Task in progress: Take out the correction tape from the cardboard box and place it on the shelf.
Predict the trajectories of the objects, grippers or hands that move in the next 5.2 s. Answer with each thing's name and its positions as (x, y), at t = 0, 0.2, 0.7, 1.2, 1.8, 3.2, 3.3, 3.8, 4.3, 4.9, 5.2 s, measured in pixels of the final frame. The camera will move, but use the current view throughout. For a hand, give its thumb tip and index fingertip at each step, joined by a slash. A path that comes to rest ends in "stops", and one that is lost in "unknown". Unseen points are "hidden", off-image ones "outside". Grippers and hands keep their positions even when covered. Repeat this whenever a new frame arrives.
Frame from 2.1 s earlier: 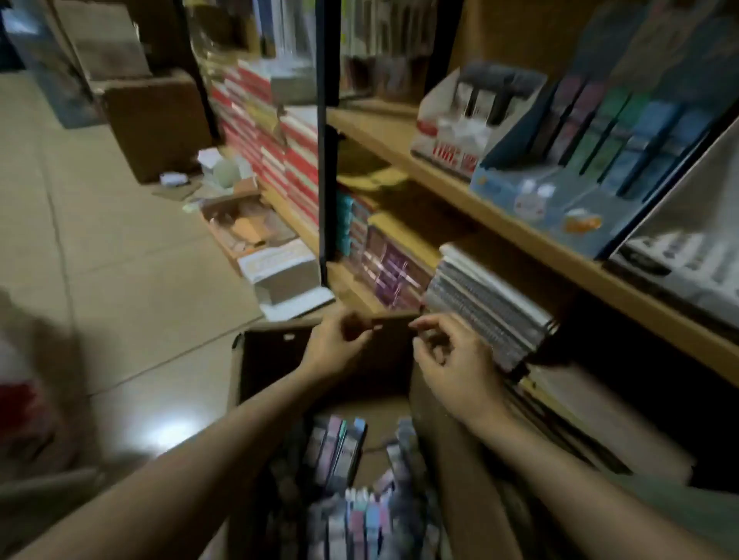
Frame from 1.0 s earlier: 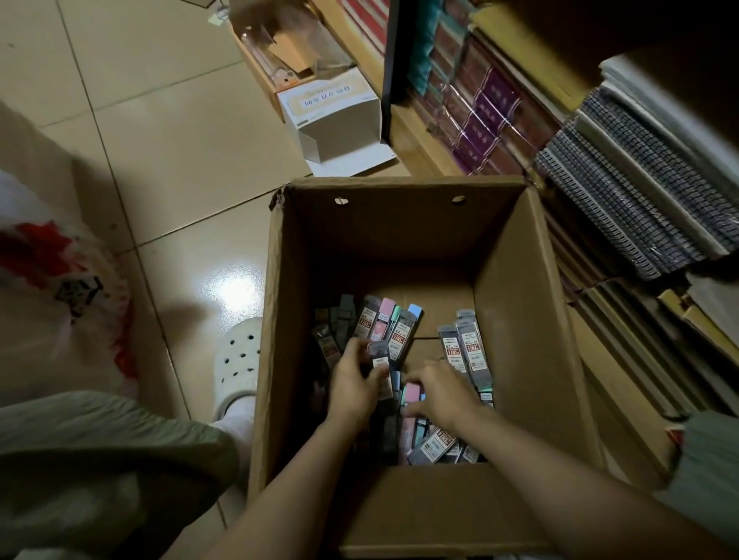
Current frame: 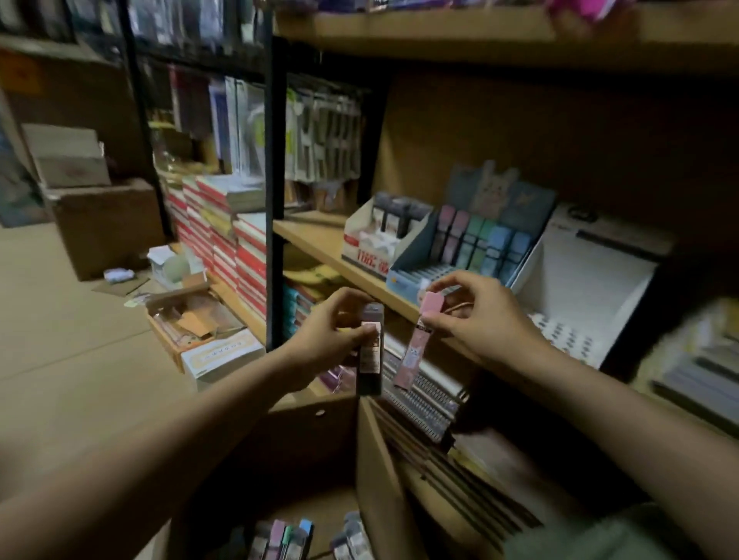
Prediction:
black refill case with white label: (371, 349) (408, 316) (403, 282) (398, 294) (397, 289) (412, 225) (410, 229) (408, 224) stops
pink slim case: (417, 341) (456, 311) (466, 219) (435, 233) (430, 234) hidden hidden hidden hidden hidden hidden
left hand: (373, 326)/(376, 303) (408, 289)/(410, 261) (398, 259)/(395, 246) (391, 271)/(388, 258) (390, 264)/(387, 251) (403, 273)/(394, 235) (402, 274)/(393, 236) (379, 277)/(381, 257) (294, 543)/(295, 546) outside outside
right hand: (421, 320)/(427, 294) (460, 289)/(468, 266) (470, 205)/(478, 188) (439, 222)/(443, 208) (435, 221)/(440, 203) (411, 209)/(417, 199) (409, 216)/(415, 206) (411, 226)/(403, 218) (336, 540)/(330, 531) outside outside

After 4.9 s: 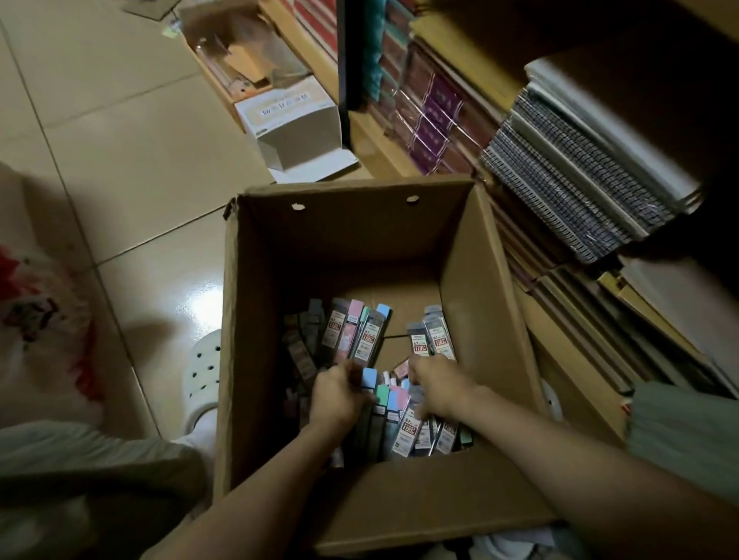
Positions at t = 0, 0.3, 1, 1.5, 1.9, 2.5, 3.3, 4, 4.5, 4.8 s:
blue slim case: (366, 390) (355, 366) (329, 360) (352, 336) (339, 330) (336, 335) outside outside outside outside
black refill case with white label: (409, 427) (395, 429) (380, 409) (374, 336) (359, 327) (354, 332) outside outside outside outside
blue slim case: (378, 327) (378, 327) (378, 327) (378, 327) (378, 327) (389, 332) outside hidden outside outside
left hand: (374, 395)/(368, 375) (362, 359)/(359, 347) (340, 357)/(341, 346) (377, 340)/(373, 324) (361, 333)/(359, 323) (354, 338)/(350, 327) outside outside outside outside
right hand: (416, 412)/(413, 378) (398, 418)/(406, 385) (374, 394)/(385, 367) (379, 317)/(371, 301) (383, 334)/(380, 294) (389, 322)/(397, 312) unknown

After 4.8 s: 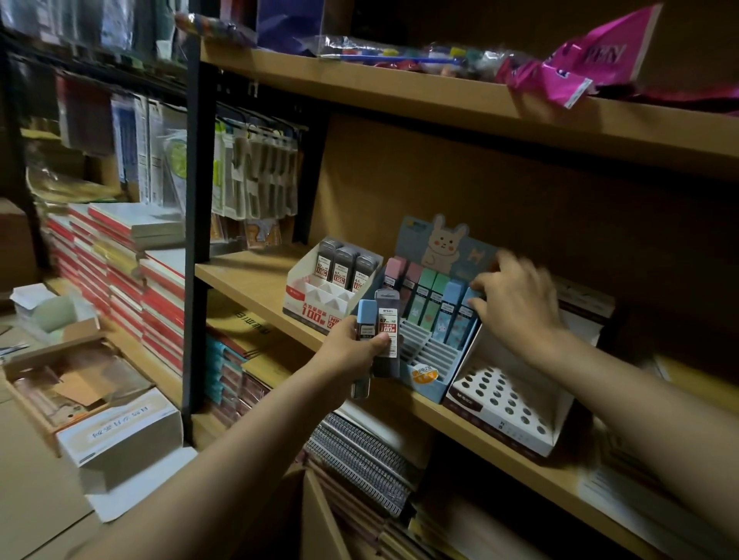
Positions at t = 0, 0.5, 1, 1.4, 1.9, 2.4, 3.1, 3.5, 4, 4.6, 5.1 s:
blue slim case: (365, 343) (381, 341) (298, 313) (327, 291) (322, 284) (431, 295) (450, 311) (449, 312) (445, 314) (448, 307) (448, 307)
black refill case with white label: (387, 333) (407, 326) (379, 237) (363, 252) (364, 274) stops
left hand: (385, 336)/(379, 323) (403, 334)/(409, 329) (303, 285)/(299, 281) (319, 283)/(324, 269) (317, 279)/(321, 261) (413, 320)/(409, 304) (412, 402)/(425, 354) (413, 402)/(424, 356) (408, 411)/(423, 356) outside outside
right hand: (469, 295)/(475, 282) (415, 298)/(422, 267) (382, 229)/(398, 205) (366, 245)/(374, 226) (375, 246)/(375, 239) (431, 276)/(436, 258) (452, 291)/(460, 281) (449, 293)/(458, 285) (446, 300)/(458, 273) outside outside

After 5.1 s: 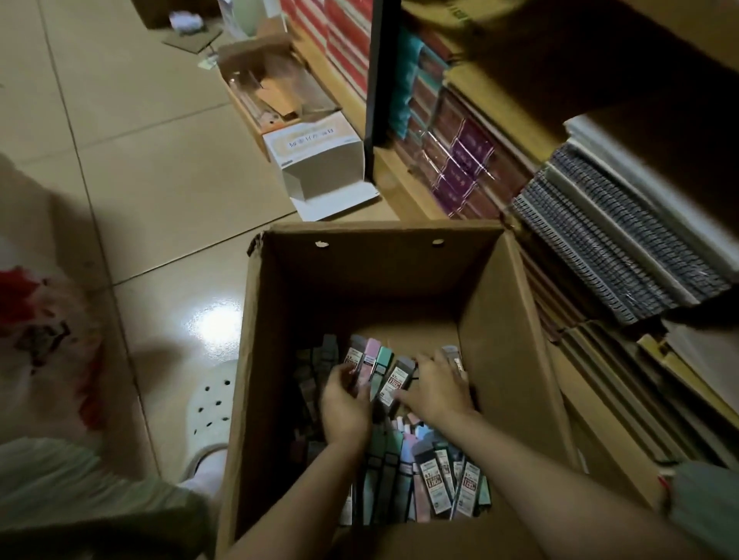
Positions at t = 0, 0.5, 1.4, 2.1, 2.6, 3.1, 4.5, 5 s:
pink slim case: (366, 365) (378, 370) (348, 360) (355, 337) (523, 139) outside outside outside
black refill case with white label: (394, 384) (394, 378) (368, 366) (376, 347) (607, 188) hidden outside hidden
mint green slim case: (379, 371) (379, 371) (379, 371) (413, 346) outside hidden hidden hidden
left hand: (367, 382)/(357, 366) (368, 373)/(364, 364) (368, 371)/(363, 362) (373, 351)/(366, 342) (584, 188)/(570, 162) outside outside outside
right hand: (388, 390)/(410, 356) (384, 388)/(405, 354) (400, 350)/(410, 341) (417, 336)/(424, 312) outside unknown

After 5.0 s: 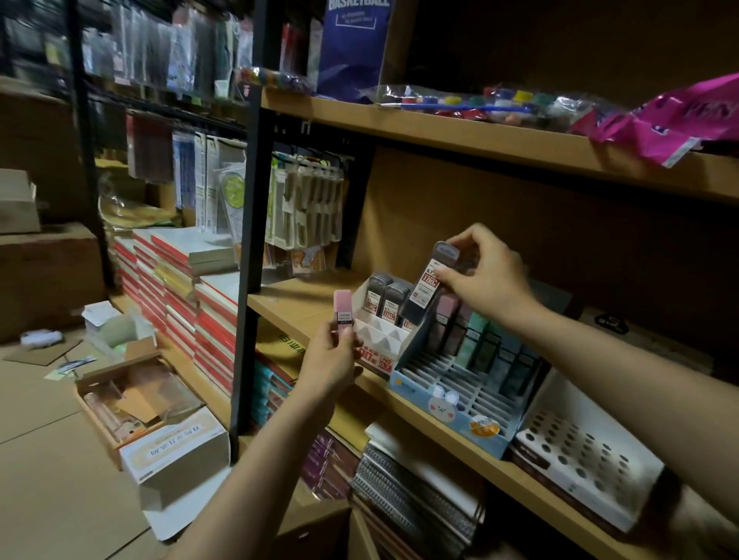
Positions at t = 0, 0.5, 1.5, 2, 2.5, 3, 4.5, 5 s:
pink slim case: (343, 316) (323, 322) (488, 329) (468, 321) (455, 325) (458, 329) hidden hidden
black refill case with white label: (428, 283) (368, 290) (374, 300) stops
left hand: (350, 324)/(358, 319) (329, 326)/(334, 323) (457, 369)/(452, 347) (445, 426)/(452, 374) (440, 423)/(450, 376) (442, 429)/(452, 375) outside outside
right hand: (432, 270)/(446, 251) (369, 280)/(379, 266) (491, 312)/(501, 289) (468, 305)/(476, 290) (455, 308)/(463, 298) (451, 317)/(470, 302) outside outside

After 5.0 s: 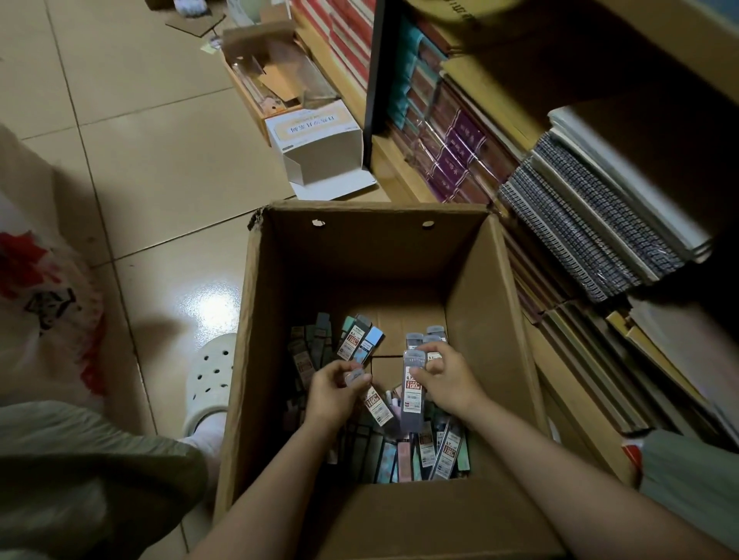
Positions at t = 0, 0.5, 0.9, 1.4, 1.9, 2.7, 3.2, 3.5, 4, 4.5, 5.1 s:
black refill case with white label: (412, 390) (380, 373) (353, 363) (375, 343) (560, 212) outside outside outside outside outside outside
black refill case with white label: (374, 403) (361, 357) (339, 360) (365, 340) (549, 206) outside outside outside outside outside outside
blue slim case: (367, 345) (367, 345) (366, 339) (415, 311) outside hidden outside outside outside outside outside
left hand: (369, 378)/(363, 369) (373, 353)/(375, 345) (355, 360)/(338, 336) (389, 340)/(362, 302) (628, 203)/(662, 66) outside outside outside outside outside outside
right hand: (409, 368)/(413, 351) (378, 354)/(379, 337) (364, 352)/(376, 326) (424, 301)/(437, 283) outside unknown

